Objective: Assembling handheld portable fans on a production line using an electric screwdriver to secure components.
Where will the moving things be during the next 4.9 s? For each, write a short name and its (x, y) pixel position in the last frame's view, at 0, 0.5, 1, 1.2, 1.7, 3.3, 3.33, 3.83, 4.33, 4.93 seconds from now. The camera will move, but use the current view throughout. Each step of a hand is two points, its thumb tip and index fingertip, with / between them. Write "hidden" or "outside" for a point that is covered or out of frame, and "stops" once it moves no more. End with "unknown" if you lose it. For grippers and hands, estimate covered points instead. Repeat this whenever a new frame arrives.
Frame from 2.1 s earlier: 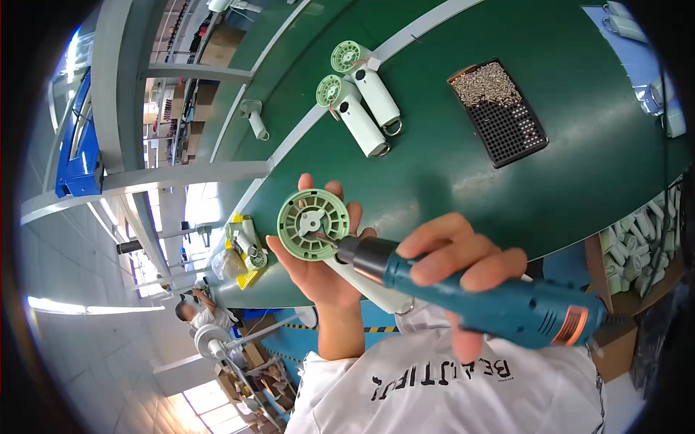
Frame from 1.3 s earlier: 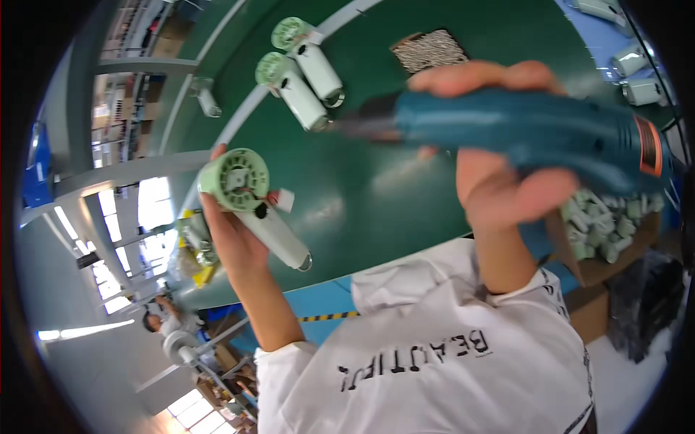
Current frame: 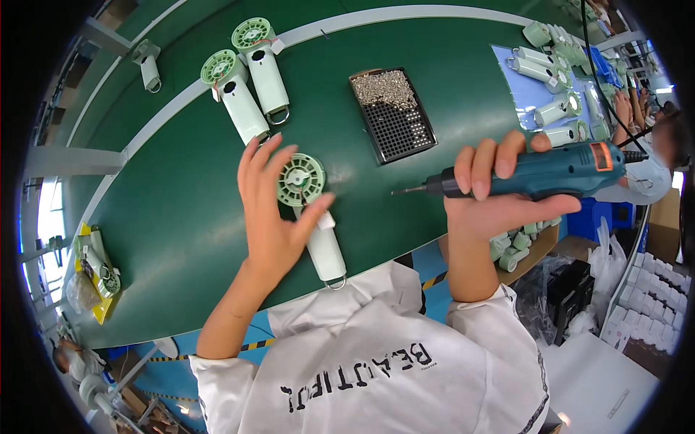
teal electric screwdriver: (532, 176) (516, 170) (456, 140) (419, 118) (348, 171) (464, 114) (461, 116) (436, 114) (304, 206) (331, 155)
mint green handheld fan: (315, 220) (329, 225) (329, 225) (329, 225) (328, 220) (306, 221) (306, 221) (306, 221) (311, 224) (325, 231)
left hand: (321, 191)/(289, 151) (348, 229)/(339, 222) (323, 221)/(308, 211) (316, 212)/(302, 204) (311, 172)/(300, 149) (323, 190)/(307, 161) (323, 191)/(308, 167) (319, 206)/(307, 196) (318, 213)/(301, 192) (342, 197)/(317, 145)
right hand: (576, 218)/(542, 140) (584, 215)/(519, 111) (553, 218)/(426, 93) (529, 220)/(352, 102) (372, 286)/(285, 133) (563, 206)/(436, 63) (565, 208)/(430, 63) (524, 147)/(407, 73) (306, 311)/(262, 181) (355, 230)/(304, 145)

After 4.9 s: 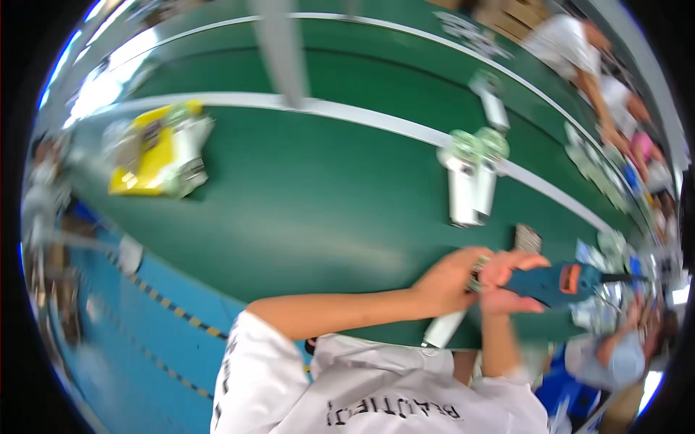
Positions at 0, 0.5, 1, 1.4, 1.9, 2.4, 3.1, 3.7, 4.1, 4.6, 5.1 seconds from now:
teal electric screwdriver: (545, 282) (598, 314) (550, 321) (537, 311) (534, 322) (534, 327) (538, 307) (544, 317) (594, 315) (585, 276) (585, 272)
mint green handheld fan: (454, 309) (405, 251) (432, 167) stops
mint green handheld fan: (185, 146) (185, 146) (185, 146) (196, 127) (276, 156) (382, 270) (256, 229) (290, 241) (361, 252) (392, 258) (392, 258)
mint green handheld fan: hidden (183, 164) (183, 164) (189, 159) (254, 179) (370, 226) (353, 235) (353, 235) (390, 224) (432, 233) (432, 233)
left hand: (477, 295)/(491, 255) (423, 231)/(415, 189) (368, 111)/(339, 75) (210, 142)/(176, 116) (262, 180)/(266, 121) (362, 256)/(379, 250) (272, 265)/(251, 233) (309, 216)/(307, 177) (383, 231)/(388, 200) (424, 251)/(434, 221) (451, 273)/(462, 260)
right hand: (540, 321)/(524, 264) (596, 342)/(587, 287) (563, 331)/(547, 303) (553, 319)/(534, 296) (550, 335)/(534, 307) (549, 342)/(530, 314) (554, 318)/(533, 292) (560, 332)/(542, 304) (597, 339)/(594, 296) (586, 298)/(573, 254) (589, 293)/(575, 251)

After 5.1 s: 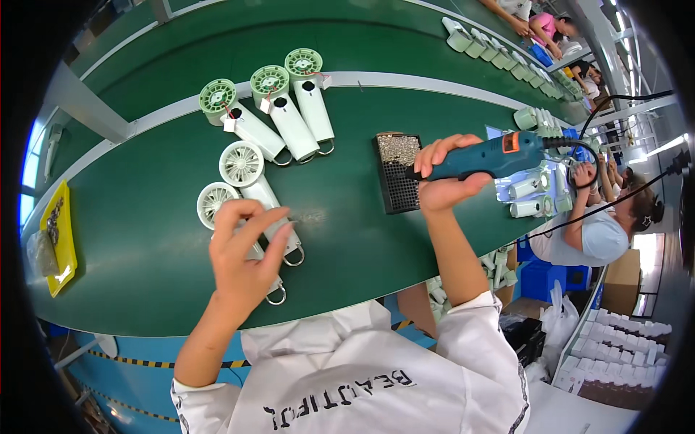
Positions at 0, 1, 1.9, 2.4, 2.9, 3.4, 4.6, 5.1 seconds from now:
teal electric screwdriver: (480, 158) (419, 232) (360, 274) (353, 206) (348, 298) (476, 245) (452, 227) (443, 271)
black screw tray: (401, 173) (401, 173) (401, 173) (376, 175) (350, 178) (342, 213) stops
left hand: (284, 231)/(282, 213) (302, 260)/(299, 250) (281, 264)/(285, 255) (382, 152)/(405, 137) (374, 236)/(395, 226) (314, 246)/(345, 222) (239, 279)/(231, 254) (274, 284)/(251, 241)
right hand: (496, 185)/(457, 137) (462, 281)/(386, 210) (365, 338)/(312, 259) (368, 258)/(324, 194) (315, 332)/(295, 264) (496, 293)/(457, 218) (474, 280)/(421, 199) (502, 340)/(452, 243)

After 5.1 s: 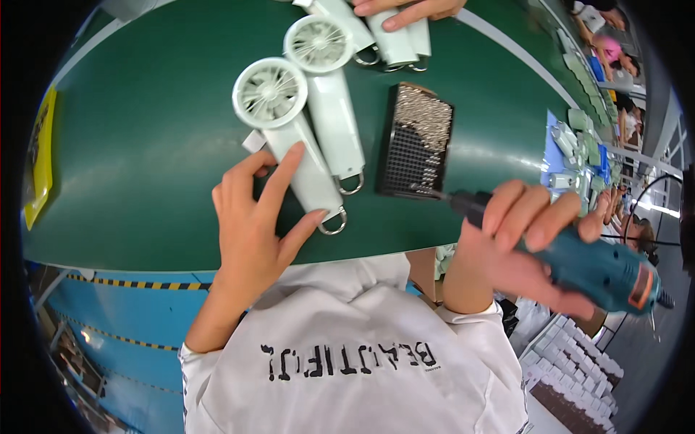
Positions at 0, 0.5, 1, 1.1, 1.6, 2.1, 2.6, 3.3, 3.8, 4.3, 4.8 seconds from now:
teal electric screwdriver: (559, 250) (465, 317) (478, 312) (472, 301) (427, 298) (535, 301) (531, 241) (368, 88) (342, 54) (377, 93) (583, 193)
mint green handheld fan: (339, 13) (339, 13) (339, 13) (321, 3) outside hidden hidden hidden hidden hidden hidden
mint green handheld fan: (293, 146) (292, 149) (294, 153) (294, 153) (294, 153) (294, 153) (293, 181) (316, 76) (273, 125) (273, 158) (344, 155)
mint green handheld fan: (331, 100) (331, 100) (331, 100) (331, 100) (331, 100) (331, 100) (331, 100) (331, 100) (323, 129) (325, 125) (390, 132)
left hand: (313, 212)/(299, 150) (307, 207)/(298, 151) (274, 74)/outside (298, 2)/outside outside (337, 100)/(320, 23) (326, 90)/(315, 32) (276, 45)/outside (238, 110)/(264, 33) (307, 126)/(322, 33) (378, 119)/(400, 55)
right hand: (580, 328)/(595, 230) (453, 385)/(446, 288) (439, 367)/(428, 273) (431, 356)/(413, 263) (381, 347)/(372, 255) (515, 358)/(510, 275) (545, 283)/(520, 220) (346, 95)/(336, 90) (314, 101)/(362, 68) (361, 137)/(404, 94) (590, 248)/(597, 164)

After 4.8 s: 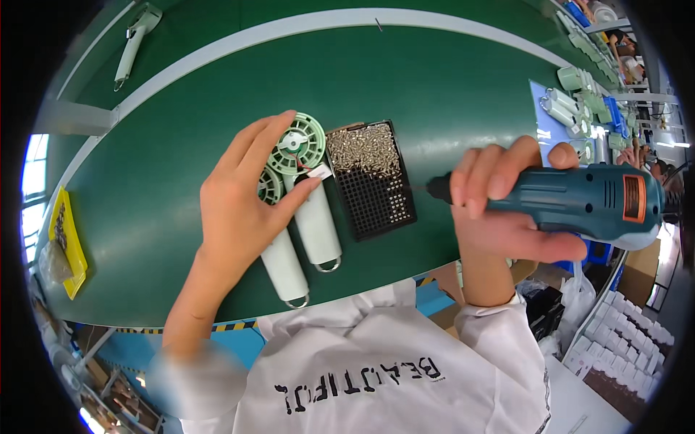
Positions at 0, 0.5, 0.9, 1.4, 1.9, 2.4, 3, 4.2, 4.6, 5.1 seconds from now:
teal electric screwdriver: (554, 199) (523, 173) (540, 207) (546, 179) (486, 120) (472, 131) (525, 179) (548, 160) (554, 172) (548, 136)
mint green handheld fan: (309, 193) (315, 187) (315, 187) (315, 187) (319, 194) (314, 193) (321, 200) stops
left hand: (305, 178)/(294, 115) (302, 200)/(286, 148) (357, 239)/(351, 208) (360, 221)/(358, 206) (333, 172)/(338, 145) (325, 171)/(317, 115) (322, 180)/(314, 122) (374, 197)/(373, 186) (361, 205)/(358, 197) (319, 172)/(313, 160)
right hand: (576, 268)/(566, 153) (565, 254)/(518, 129) (605, 288)/(583, 162) (627, 266)/(591, 114) (543, 265)/(430, 70) (520, 253)/(407, 96) (566, 258)/(518, 132) (614, 211)/(565, 116) (616, 228)/(575, 120) (617, 247)/(545, 58)

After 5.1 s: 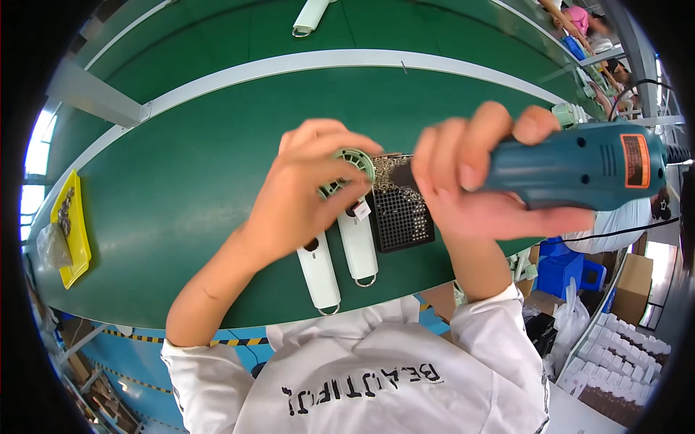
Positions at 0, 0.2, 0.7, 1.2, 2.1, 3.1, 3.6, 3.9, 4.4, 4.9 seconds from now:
teal electric screwdriver: (538, 170) (509, 163) (484, 153) (499, 173) (432, 107) (552, 231) (556, 225) (555, 228) (553, 233) (495, 193)
left hand: (357, 192)/(355, 181) (348, 170)/(348, 152) (345, 169)/(348, 145) (345, 171)/(352, 149) (352, 200)/(347, 160) (363, 227)/(381, 194) (372, 244)/(375, 237) (363, 236)/(363, 230) (357, 225)/(358, 212) (337, 206)/(333, 194)
right hand: (590, 241)/(538, 127) (555, 237)/(479, 101) (508, 249)/(435, 108) (470, 273)/(449, 114) (441, 179)/(376, 86) (594, 291)/(571, 196) (604, 289)/(556, 198) (603, 294)/(557, 201) (583, 294)/(515, 193) (502, 285)/(418, 153)

